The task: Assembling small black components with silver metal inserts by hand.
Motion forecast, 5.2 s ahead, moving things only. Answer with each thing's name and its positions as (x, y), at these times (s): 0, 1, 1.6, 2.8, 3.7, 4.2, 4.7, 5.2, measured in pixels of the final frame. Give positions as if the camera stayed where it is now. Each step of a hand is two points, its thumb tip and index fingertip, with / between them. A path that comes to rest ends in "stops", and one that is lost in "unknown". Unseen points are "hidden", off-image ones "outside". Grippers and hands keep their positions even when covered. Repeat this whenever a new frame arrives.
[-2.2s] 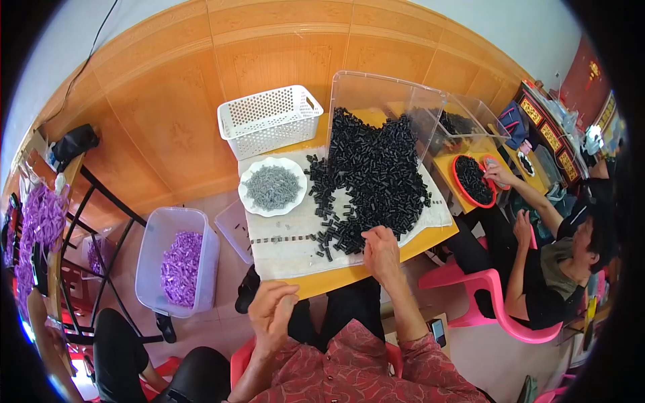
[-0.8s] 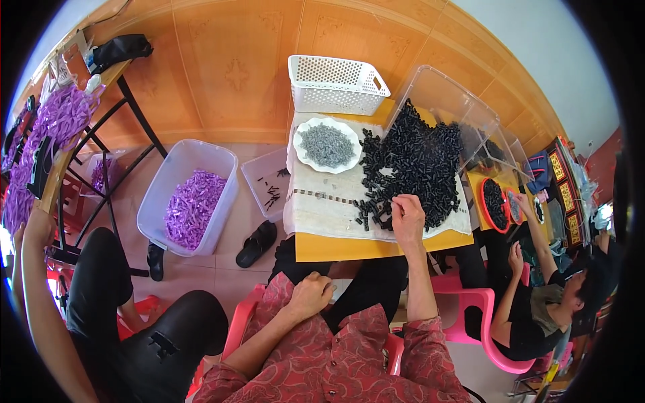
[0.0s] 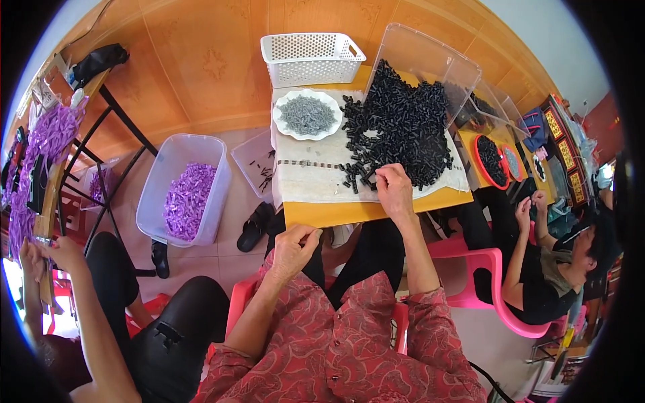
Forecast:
right hand: (380, 176)/(379, 172) (370, 179)/(370, 176) (373, 181)/(373, 178) (375, 189)/(374, 186) (379, 187)/(381, 183) (381, 185)/(382, 181) (410, 187)/(411, 183) (409, 202)/(409, 194)

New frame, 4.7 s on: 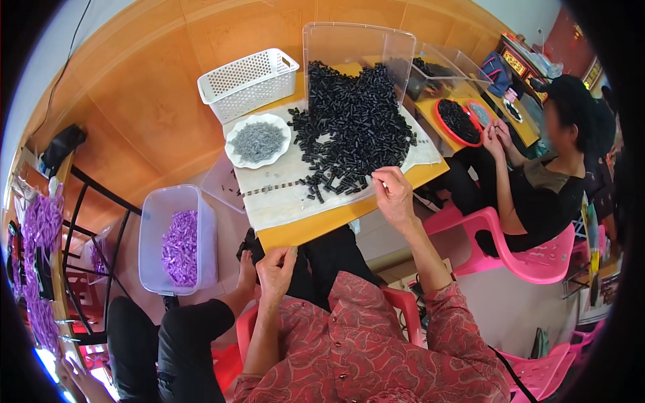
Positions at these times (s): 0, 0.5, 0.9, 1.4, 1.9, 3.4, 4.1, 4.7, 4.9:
left hand: (291, 251)/(292, 251) (296, 255)/(295, 254) (311, 254)/(307, 248) (277, 219)/(273, 212) (272, 197)/(268, 195) (252, 195)/(249, 200) (235, 114)/(224, 108) (237, 115)/(234, 112) (226, 117)/(224, 108)
right hand: (377, 181)/(376, 177) (381, 196)/(377, 188) (359, 206)/(357, 200) (331, 210)/(329, 205) (322, 211)/(318, 206) (305, 224)/(304, 215) (306, 232)/(308, 228) stops

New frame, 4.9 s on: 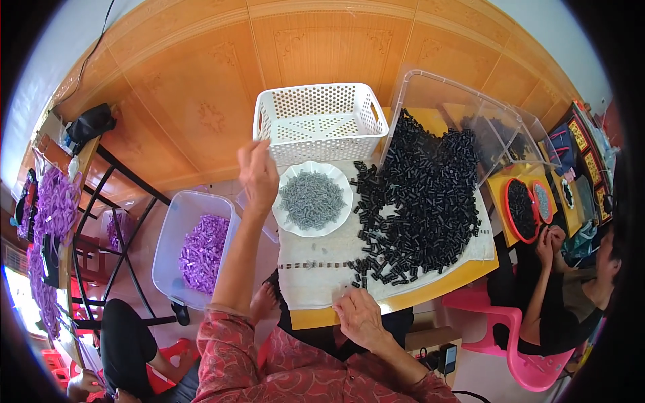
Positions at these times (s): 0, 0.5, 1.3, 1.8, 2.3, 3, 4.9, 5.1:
left hand: (276, 154)/(275, 143) (273, 173)/(274, 180) (280, 256)/(271, 250) (366, 366)/(375, 354) outside (406, 392)/(418, 383) (342, 284)/(340, 279) (343, 289)/(342, 284)
right hand: (337, 307)/(340, 306) (338, 306)/(342, 304) (339, 310)/(335, 301) (333, 306)/(336, 301) (313, 295)/(315, 295) (350, 320)/(350, 311) (395, 281)/(395, 272) (389, 285)/(387, 278)

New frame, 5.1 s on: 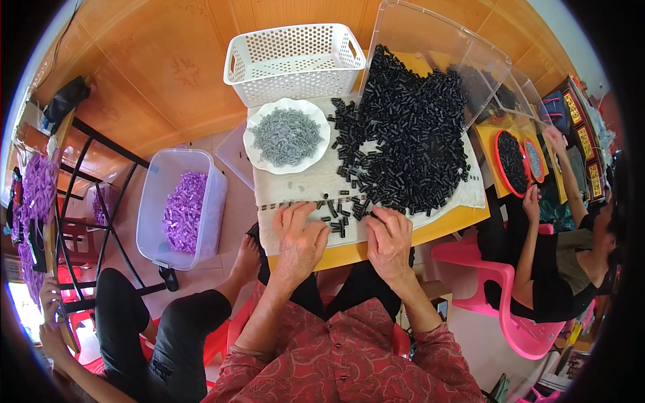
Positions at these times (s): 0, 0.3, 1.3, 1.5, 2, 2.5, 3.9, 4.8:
left hand: (325, 231)/(324, 226) (326, 206)/(326, 198) (326, 213)/(326, 207) (336, 208)/(338, 204) (345, 199)/(344, 196) (333, 200)/(333, 193) (322, 229)/(323, 219) (319, 230)/(322, 218)
right hand: (375, 227)/(373, 219) (370, 234)/(368, 226) (368, 239)/(369, 234) (367, 238)/(368, 233) (393, 211)/(393, 190) (384, 212)/(375, 204) (385, 196)/(378, 189) (435, 142)/(441, 130)

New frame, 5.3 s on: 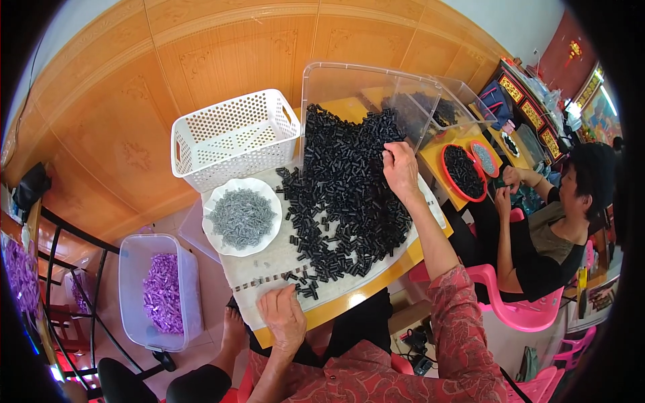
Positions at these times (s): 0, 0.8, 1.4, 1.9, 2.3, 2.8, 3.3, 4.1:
handful of black plastic components: hidden hidden (355, 140) (361, 141) (346, 189) hidden hidden hidden
right hand: (383, 154)/(385, 147) (344, 147)/(357, 129) (341, 153)/(352, 129) (355, 153)/(356, 143) (342, 200)/(338, 190) (334, 240)/(330, 225) (352, 161)/(356, 157) (323, 151)/(345, 128)

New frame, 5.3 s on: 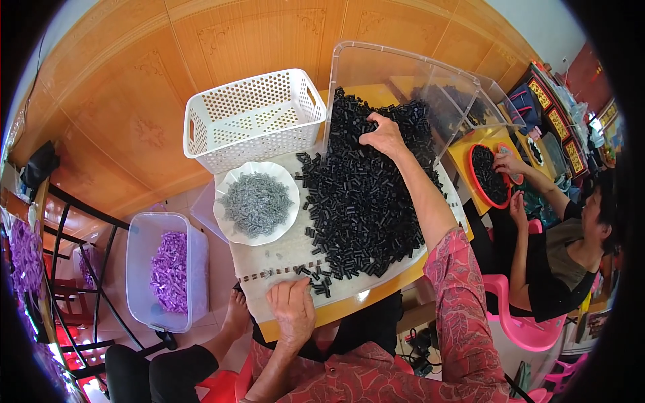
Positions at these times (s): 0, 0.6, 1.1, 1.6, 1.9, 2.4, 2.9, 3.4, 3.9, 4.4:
handful of black plastic components: (372, 128) (364, 194) hidden hidden hidden hidden hidden hidden hidden hidden
small cluster of black plastic components: (317, 279) (317, 279) (317, 279) (317, 279) (317, 279) (317, 279) (324, 274) (336, 271) hidden hidden
small silver insert: hidden hidden hidden hidden hidden (295, 286) (294, 296) (294, 297) (302, 300) (320, 311)
single black plastic component: hidden hidden hidden hidden hidden hidden hidden hidden (351, 293) (329, 327)
left hand: (307, 292)/(306, 280) (308, 287)/(308, 277) (310, 285)/(309, 276) (311, 283)/(309, 275) (310, 282)/(309, 273) (297, 288)/(298, 282) (291, 297)/(290, 290) (293, 297)/(291, 290) (292, 302)/(304, 296) (312, 312)/(324, 310)
right hand: (364, 141)/(368, 123) (360, 204)/(359, 191) (359, 216)/(359, 207) (374, 196)/(365, 194) (382, 213)/(373, 202) (370, 255)/(367, 251) (313, 285)/(300, 275) (352, 268)/(349, 261) (360, 300)/(361, 296) (335, 320)/(335, 314)

